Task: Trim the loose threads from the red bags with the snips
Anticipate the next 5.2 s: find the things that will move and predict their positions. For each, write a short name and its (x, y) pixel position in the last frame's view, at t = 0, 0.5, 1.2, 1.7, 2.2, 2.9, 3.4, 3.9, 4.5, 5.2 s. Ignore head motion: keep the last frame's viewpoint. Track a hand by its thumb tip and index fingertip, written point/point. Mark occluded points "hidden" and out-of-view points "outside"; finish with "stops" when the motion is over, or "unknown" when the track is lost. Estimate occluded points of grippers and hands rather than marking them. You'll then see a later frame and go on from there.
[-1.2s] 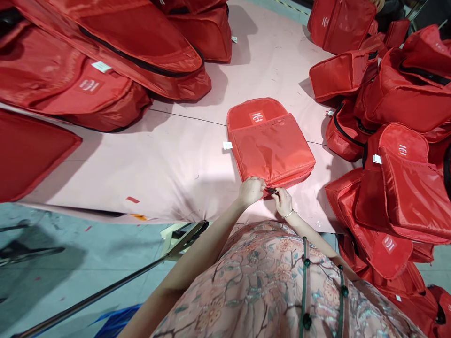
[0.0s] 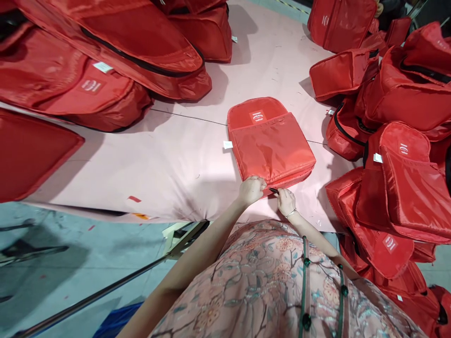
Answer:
small black thread snips: (274, 191) (273, 190) (298, 183) (293, 185) (293, 183) (297, 183) (300, 178) stops
left hand: (259, 187)/(264, 188) (259, 187)/(264, 188) (285, 178)/(285, 179) (282, 178)/(286, 179) (281, 179)/(285, 180) (283, 178)/(286, 179) (287, 176)/(288, 178) stops
right hand: (275, 193)/(276, 191) (274, 193)/(274, 191) (299, 186)/(297, 184) (294, 187)/(294, 185) (294, 186)/(292, 184) (298, 186)/(296, 184) (304, 180)/(303, 177) (302, 180)/(301, 177) stops

